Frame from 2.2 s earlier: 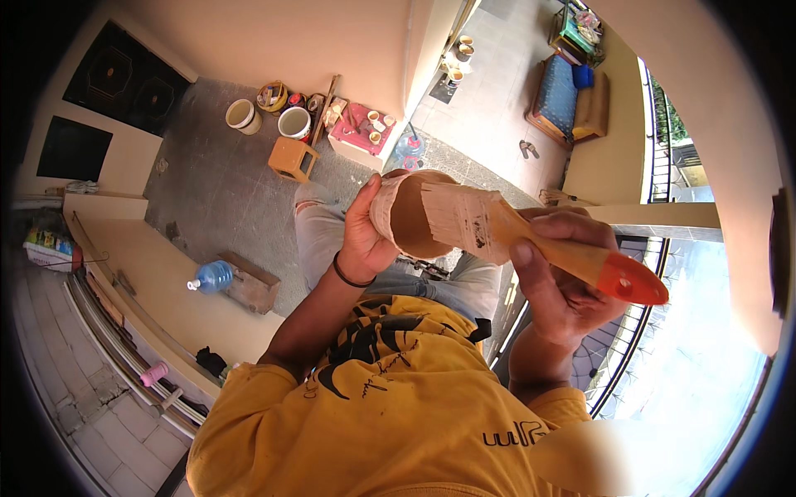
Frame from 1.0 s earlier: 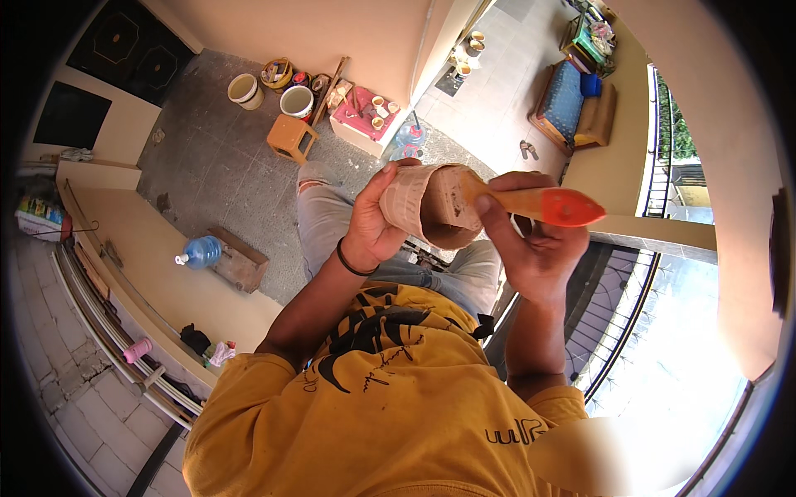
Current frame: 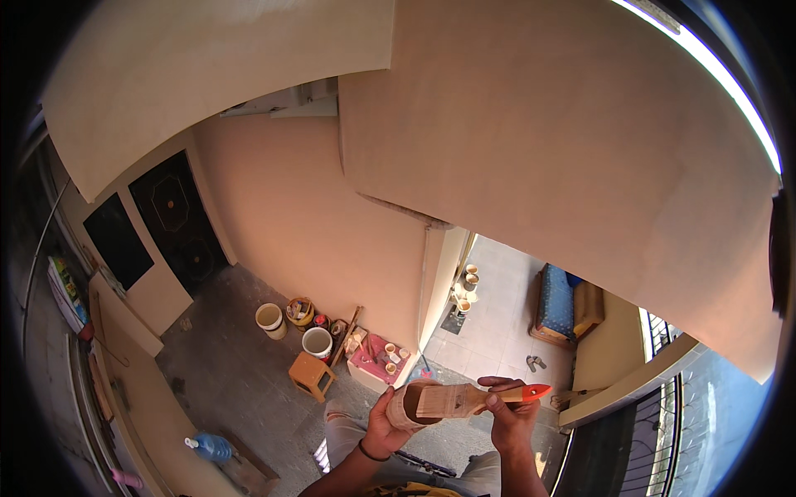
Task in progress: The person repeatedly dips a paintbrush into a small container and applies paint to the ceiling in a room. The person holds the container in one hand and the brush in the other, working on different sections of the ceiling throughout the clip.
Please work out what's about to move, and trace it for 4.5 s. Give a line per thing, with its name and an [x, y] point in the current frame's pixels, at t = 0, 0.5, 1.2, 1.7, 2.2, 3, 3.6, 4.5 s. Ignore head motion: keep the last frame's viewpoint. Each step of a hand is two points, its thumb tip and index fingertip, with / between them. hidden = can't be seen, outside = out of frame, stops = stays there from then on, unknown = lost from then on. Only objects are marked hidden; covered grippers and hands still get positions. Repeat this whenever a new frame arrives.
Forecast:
wooden paintbrush with red-tipped handle: [483, 399] [492, 368] [540, 7] [511, 3] outside [658, 30] outside [434, 2]
small paint-covered plastic container: [414, 405] [425, 391] [348, 439] [340, 436] [341, 433] [332, 425] [345, 431] [345, 433]
left hand: [388, 387]/[423, 383] [391, 377]/[423, 371] [345, 429]/[353, 416] [334, 422]/[348, 411] [328, 417]/[346, 407] [322, 411]/[341, 401] [328, 412]/[345, 403] [327, 421]/[343, 413]
right hand: [488, 395]/[495, 389] [523, 362]/[512, 364] [538, 2]/[546, 4] [507, 2]/[514, 2] outside [654, 17]/[662, 26] outside [432, 1]/[440, 3]

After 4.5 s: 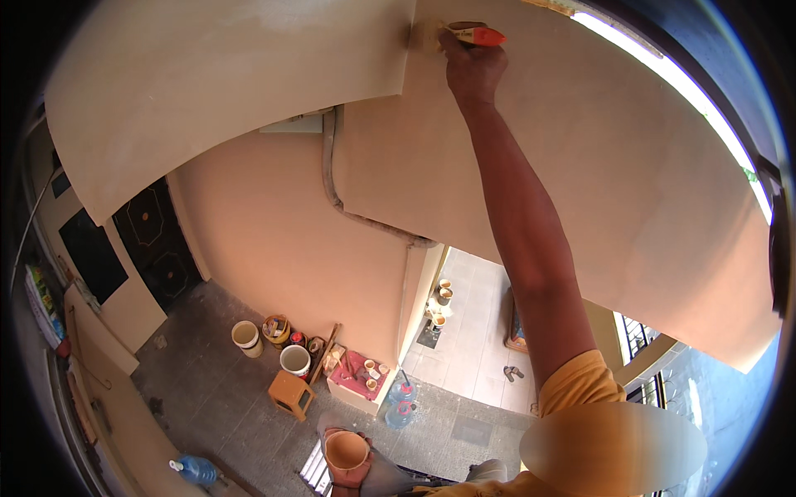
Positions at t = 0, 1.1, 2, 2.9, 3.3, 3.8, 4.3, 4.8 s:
wooden paintbrush with red-tipped handle: [454, 35] [622, 104] [655, 108] [474, 81] [420, 247] [473, 376] [513, 416] [470, 431]
small paint-covered plastic container: [346, 452] [342, 451] [341, 448] [348, 457] [352, 452] [364, 453] [415, 431] [427, 442]
left hand: [327, 442]/[342, 433] [326, 445]/[343, 435] [323, 442]/[343, 431] [328, 447]/[348, 438] [331, 443]/[349, 435] [340, 444]/[361, 435] [378, 418]/[403, 411] [395, 421]/[416, 416]
right hand: [454, 34]/[459, 35] [606, 103]/[611, 99] [640, 101]/[645, 97] [468, 88]/[469, 82] [421, 260]/[418, 256] [471, 372]/[474, 370] [513, 416]/[525, 406] [457, 436]/[464, 426]

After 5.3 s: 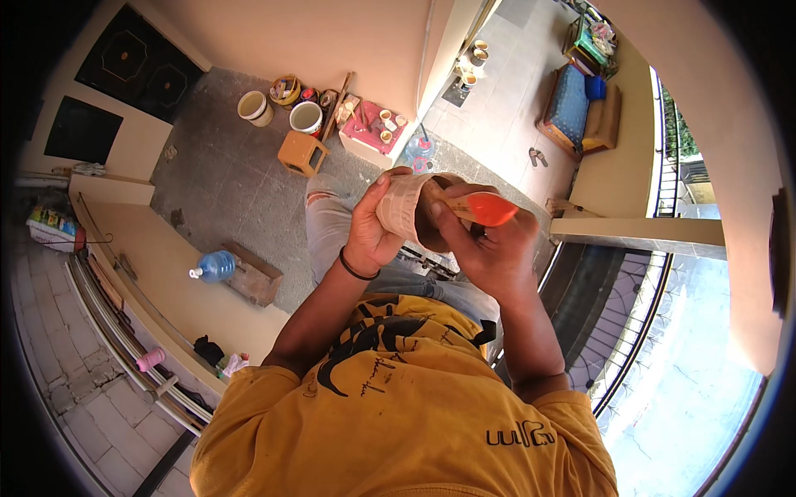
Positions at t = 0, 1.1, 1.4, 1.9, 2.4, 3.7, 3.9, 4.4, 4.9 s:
wooden paintbrush with red-tipped handle: [460, 206] [524, 211] [534, 210] [660, 173] hidden hidden hidden hidden hidden
small paint-covered plastic container: [415, 209] [418, 195] [428, 181] [445, 168] [391, 188] [378, 171] [381, 174] [406, 176] [384, 190]
left hand: [379, 176]/[409, 169] [383, 167]/[426, 167] [401, 157]/[439, 158] [424, 143]/[473, 156] [363, 170]/[410, 171] [351, 154]/[400, 151] [357, 153]/[405, 151] [381, 149]/[427, 150] [364, 170]/[406, 165]
right hand: [443, 208]/[454, 195] [529, 207]/[525, 203] [552, 207]/[542, 210] [677, 194]/[667, 181] unknown

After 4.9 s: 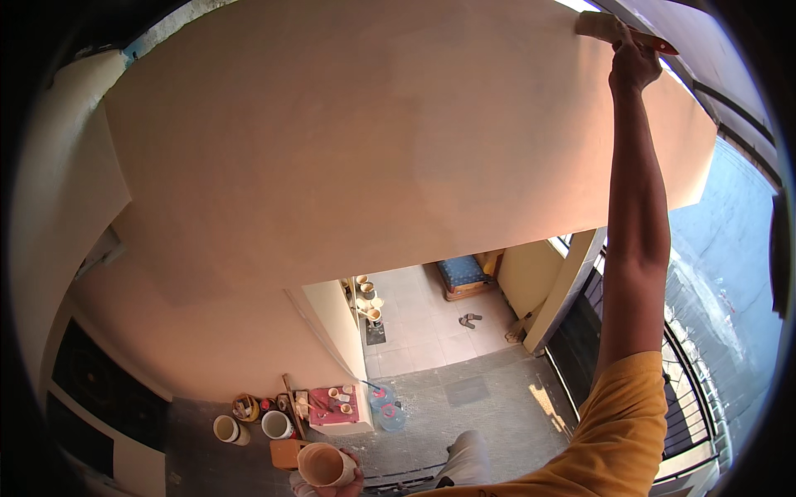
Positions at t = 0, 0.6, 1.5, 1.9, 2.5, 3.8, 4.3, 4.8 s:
wooden paintbrush with red-tipped handle: [624, 34] [411, 10] [418, 118] [568, 39] hidden [372, 84] [393, 302] [462, 392]
small paint-covered plastic container: [326, 466] [323, 465] [328, 464] [322, 465] [324, 468] [326, 475] [324, 467] [341, 457]
left hand: [306, 461]/[328, 445] [302, 462]/[327, 446] [306, 462]/[331, 447] [301, 466]/[325, 449] [305, 469]/[328, 452] [305, 472]/[328, 456] [305, 464]/[327, 450] [326, 453]/[350, 441]
right hand: [615, 22]/[619, 25] outside [408, 124]/[411, 111] [548, 34]/[553, 29] outside [361, 87]/[365, 79] [389, 306]/[392, 298] [471, 386]/[468, 387]

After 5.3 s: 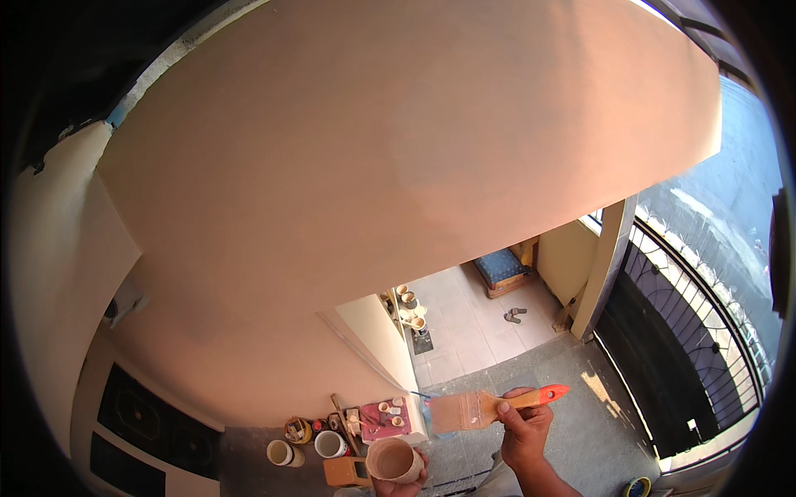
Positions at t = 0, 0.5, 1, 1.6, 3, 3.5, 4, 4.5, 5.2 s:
wooden paintbrush with red-tipped handle: [498, 406] [492, 438] [419, 460] [407, 465] [465, 430] [554, 282] [597, 234] [513, 269] [484, 283]
small paint-covered plastic container: [394, 461] [423, 457] [424, 465] [416, 469] [426, 460] [393, 469] [377, 481] [374, 480] [366, 481]
left hand: [378, 450]/[405, 440] [390, 450]/[413, 438] [392, 454]/[408, 444] [385, 457]/[400, 449] [390, 449]/[413, 435] [372, 461]/[401, 450] [362, 475]/[389, 462] [363, 475]/[385, 462] [361, 476]/[378, 460]
right hand: [503, 406]/[511, 396] [489, 440]/[505, 421] [414, 467]/[411, 461] [405, 470]/[400, 463] [483, 414]/[475, 419] [565, 293]/[563, 284] [587, 227]/[596, 226] [503, 274]/[512, 269] [480, 279]/[487, 274]

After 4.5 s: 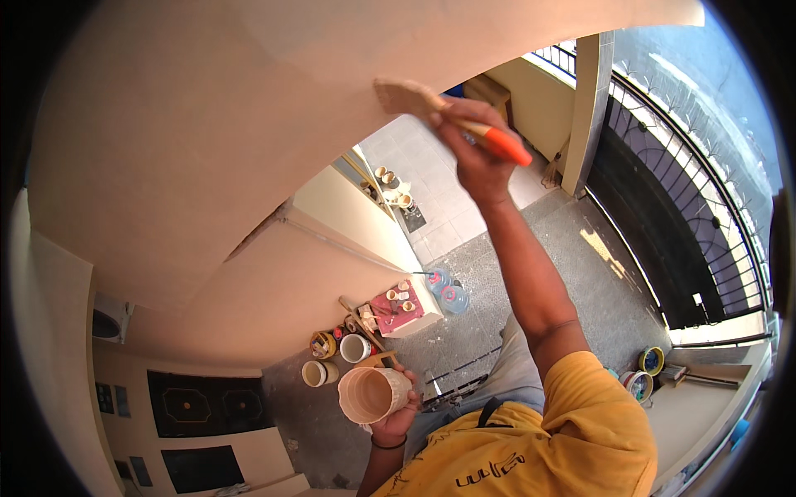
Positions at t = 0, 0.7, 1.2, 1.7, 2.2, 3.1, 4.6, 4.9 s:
wooden paintbrush with red-tipped handle: [448, 116] [409, 139] [371, 112] outside outside outside outside hidden
right hand: [437, 124]/[446, 116] [404, 135]/[409, 127] [381, 125]/[371, 118] outside outside outside outside unknown

